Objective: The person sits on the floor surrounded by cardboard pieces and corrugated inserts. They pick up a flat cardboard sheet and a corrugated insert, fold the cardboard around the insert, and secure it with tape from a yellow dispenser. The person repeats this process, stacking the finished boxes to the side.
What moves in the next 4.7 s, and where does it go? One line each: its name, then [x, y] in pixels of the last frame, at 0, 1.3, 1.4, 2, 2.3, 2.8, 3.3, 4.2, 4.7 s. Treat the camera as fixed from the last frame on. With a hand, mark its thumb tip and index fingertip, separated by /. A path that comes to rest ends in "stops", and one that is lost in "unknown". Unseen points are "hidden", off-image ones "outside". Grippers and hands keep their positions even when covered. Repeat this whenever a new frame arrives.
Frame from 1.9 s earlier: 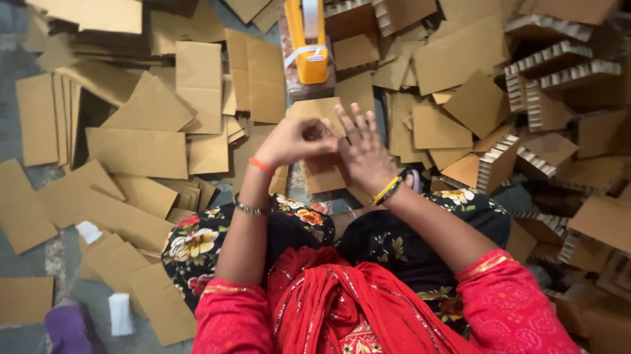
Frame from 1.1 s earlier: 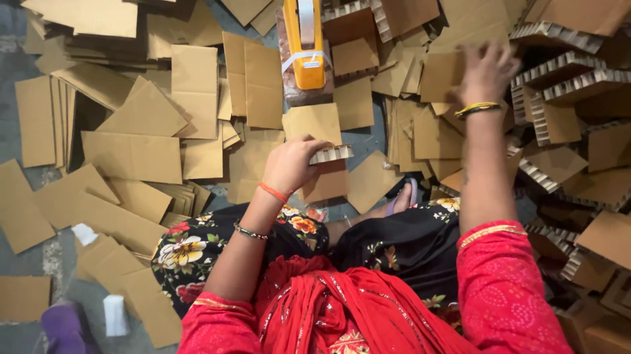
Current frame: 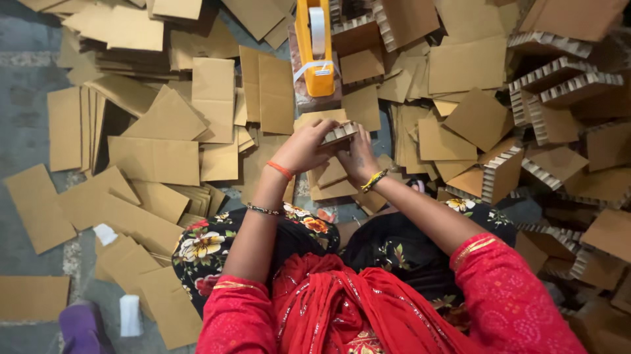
folded honeycomb cardboard insert: [337, 146] [334, 125] [334, 130] [334, 127] [338, 123] [362, 151] [318, 103] [332, 124] [334, 130]
creased tan cardboard sheet: [338, 148] hidden hidden hidden hidden [359, 140] hidden hidden hidden
left hand: [334, 151]/[338, 127] [315, 119]/[322, 102] [316, 116]/[318, 103] [316, 118]/[323, 102] [313, 120]/[324, 96] [342, 158]/[354, 150] [315, 124]/[272, 103] [320, 122]/[324, 102] [316, 120]/[326, 104]
right hand: [341, 150]/[344, 125] [337, 82]/[344, 95] [343, 108]/[347, 119] [343, 103]/[328, 96] [327, 82]/[326, 91] [366, 122]/[360, 120] [339, 122]/[347, 96] [341, 118]/[342, 125] [336, 108]/[336, 98]

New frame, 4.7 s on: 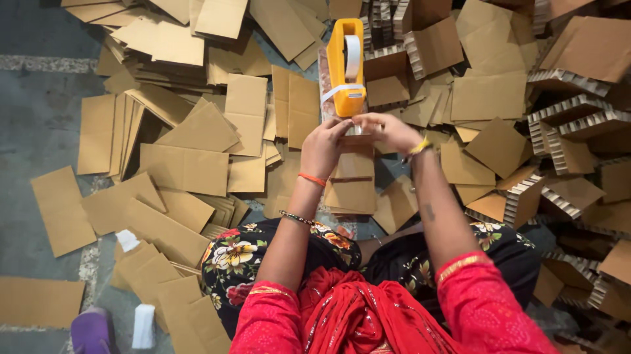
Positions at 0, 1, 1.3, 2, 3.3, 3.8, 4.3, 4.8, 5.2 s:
folded honeycomb cardboard insert: [356, 148] [377, 147] [360, 146] [358, 138] [356, 135] [399, 167] hidden hidden hidden
folded honeycomb cardboard insert: [433, 48] [433, 48] [433, 48] [433, 48] [433, 48] [433, 48] [434, 47] [435, 45] [374, 170]
creased tan cardboard sheet: hidden [377, 137] hidden hidden hidden [400, 158] hidden hidden hidden
creased tan cardboard sheet: [352, 193] [352, 193] [352, 193] [352, 193] [352, 193] [352, 193] [352, 193] [352, 193] [362, 147]
left hand: [341, 136]/[353, 122] [372, 166]/[388, 151] [348, 149]/[357, 113] [341, 142]/[346, 123] [339, 138]/[347, 120] [400, 180]/[415, 170] [324, 133]/[320, 131] [344, 151]/[334, 118] [342, 154]/[333, 125]
right hand: [360, 127]/[358, 118] [388, 134]/[380, 128] [363, 150]/[362, 130] [363, 102]/[366, 110] [351, 104]/[352, 111] [412, 149]/[398, 141] [399, 46]/[396, 26] [434, 58]/[432, 54] [374, 156]/[367, 142]

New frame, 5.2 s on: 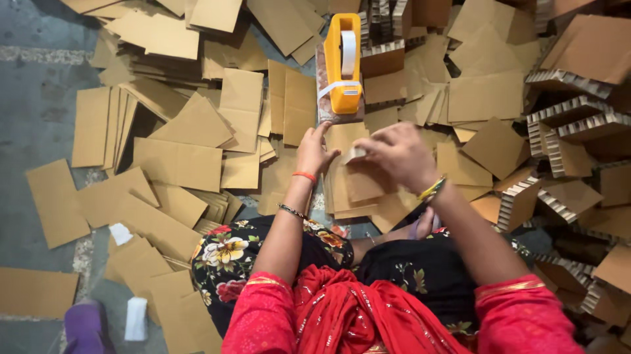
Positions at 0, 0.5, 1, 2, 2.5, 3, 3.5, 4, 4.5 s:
folded honeycomb cardboard insert: [368, 172] [352, 179] [357, 164] [356, 165] [353, 160] [353, 152] [353, 144] [355, 140] [360, 142]
creased tan cardboard sheet: [347, 152] [388, 140] [407, 105] [402, 125] [387, 128] hidden hidden hidden hidden
creased tan cardboard sheet: [485, 96] [485, 96] [485, 96] [360, 167] [359, 160] hidden hidden hidden hidden
left hand: [339, 153]/[330, 124] [348, 143]/[342, 138] [345, 162]/[344, 143] [343, 149]/[344, 132] [334, 169]/[348, 137] [348, 155]/[344, 134] [340, 139]/[348, 123] stops
right hand: [369, 157]/[361, 143] [353, 169]/[347, 157] [446, 96]/[453, 55] [351, 174]/[376, 144] [347, 160]/[357, 142] [347, 155]/[358, 137] [354, 84]/[358, 91] [354, 139]/[373, 121] [356, 108]/[359, 110]

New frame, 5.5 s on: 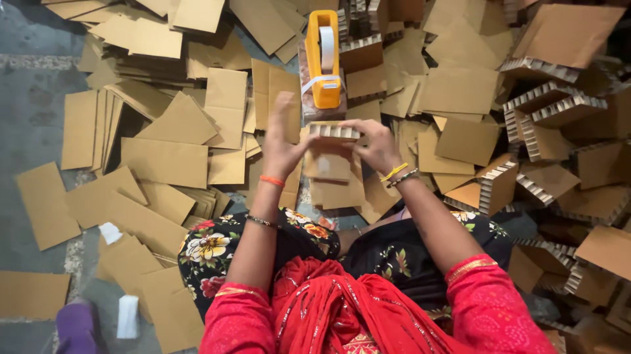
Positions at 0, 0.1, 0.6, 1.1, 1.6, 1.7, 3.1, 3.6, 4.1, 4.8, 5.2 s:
folded honeycomb cardboard insert: [332, 146] [332, 144] [331, 139] [338, 138] [340, 137] [344, 142] [331, 131] [336, 135] [338, 133] [367, 150] [346, 21]
creased tan cardboard sheet: hidden hidden hidden hidden hidden hidden hidden hidden hidden [370, 142] [344, 16]
left hand: [318, 135]/[291, 103] [319, 140]/[315, 116] [319, 133]/[323, 116] [324, 133]/[327, 116] [323, 132]/[326, 115] [328, 136]/[333, 119] [318, 137]/[327, 119] [319, 138]/[331, 120] [319, 136]/[327, 119] [345, 166]/[352, 159] [331, 139]/[329, 127]
right hand: [344, 141]/[345, 119] [342, 141]/[341, 123] [340, 87]/[341, 93] [336, 137]/[355, 117] [333, 105]/[339, 111] [341, 116]/[344, 117] [337, 108]/[340, 115] [337, 137]/[344, 119] [334, 96]/[333, 102] [383, 132]/[373, 135] [436, 39]/[411, 26]

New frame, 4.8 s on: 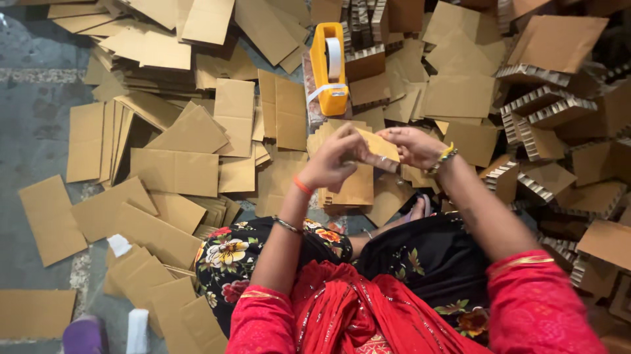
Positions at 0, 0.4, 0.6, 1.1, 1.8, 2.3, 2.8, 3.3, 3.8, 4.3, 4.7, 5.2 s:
folded honeycomb cardboard insert: [373, 152] [356, 26] hidden hidden hidden hidden hidden hidden hidden hidden hidden hidden
folded honeycomb cardboard insert: hidden hidden hidden [548, 88] [551, 51] [351, 181] [353, 182] [359, 167] [353, 160] [355, 167] [357, 172] [353, 162]
creased tan cardboard sheet: [375, 145] [354, 21] hidden hidden hidden hidden hidden hidden hidden hidden hidden hidden
creased tan cardboard sheet: [350, 182] [350, 182] [353, 166] [349, 165] [350, 159] [347, 142] [346, 139] [364, 120] [373, 113] [361, 119] [352, 123] [357, 121]
creased tan cardboard sheet: hidden hidden hidden hidden hidden [446, 96] [446, 96] [446, 96] [431, 104] [360, 153] [358, 172] [355, 162]
left hand: [352, 167]/[359, 159] [335, 142]/[334, 131] [358, 155]/[354, 130] [338, 163]/[329, 127] [325, 137]/[315, 120] [325, 134]/[316, 122] [327, 131]/[318, 123] [352, 167]/[348, 147] [344, 157]/[344, 140] [340, 152]/[340, 142] [343, 155]/[344, 142] [348, 169]/[348, 147]
right hand: [387, 136]/[377, 139] [442, 43]/[417, 32] [438, 55]/[439, 36] [462, 95]/[464, 92] [515, 65]/[540, 57] [347, 189]/[350, 167] [366, 166]/[358, 161] [367, 162]/[363, 113] [434, 118]/[438, 84] [386, 158]/[379, 159] [369, 179]/[383, 159] [355, 162]/[362, 146]

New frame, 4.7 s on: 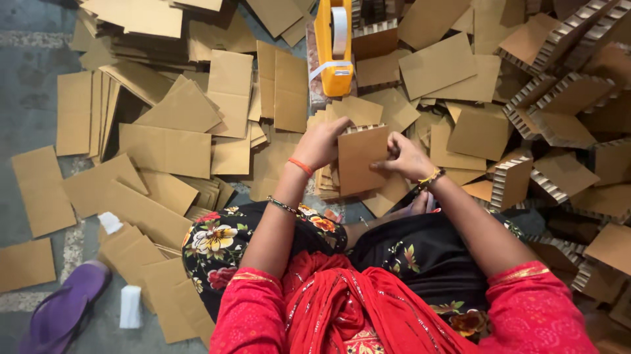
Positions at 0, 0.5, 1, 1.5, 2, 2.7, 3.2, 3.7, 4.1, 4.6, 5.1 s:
folded honeycomb cardboard insert: [362, 159] [358, 149] [361, 142] [351, 132] [353, 131] [356, 129] [380, 144] [333, 95] [341, 135] [346, 129] [350, 129]
creased tan cardboard sheet: [363, 160] [360, 149] hidden hidden hidden hidden [381, 132] hidden hidden hidden hidden
left hand: [348, 140]/[350, 127] [352, 156]/[354, 133] [360, 142]/[352, 119] [335, 126]/[345, 111] [340, 124]/[343, 109] [340, 121]/[347, 108] [361, 147]/[375, 133] [328, 114]/[293, 98] [332, 127]/[333, 109] [340, 125]/[341, 106] [342, 125]/[343, 105]
right hand: [374, 166]/[390, 146] [360, 148]/[368, 132] [363, 142]/[362, 131] [357, 59]/[356, 62] [353, 131]/[360, 143] [348, 83]/[352, 91] [385, 123]/[379, 117] [354, 120]/[368, 102] [353, 126]/[352, 115] [356, 80]/[362, 91] [349, 128]/[377, 110]

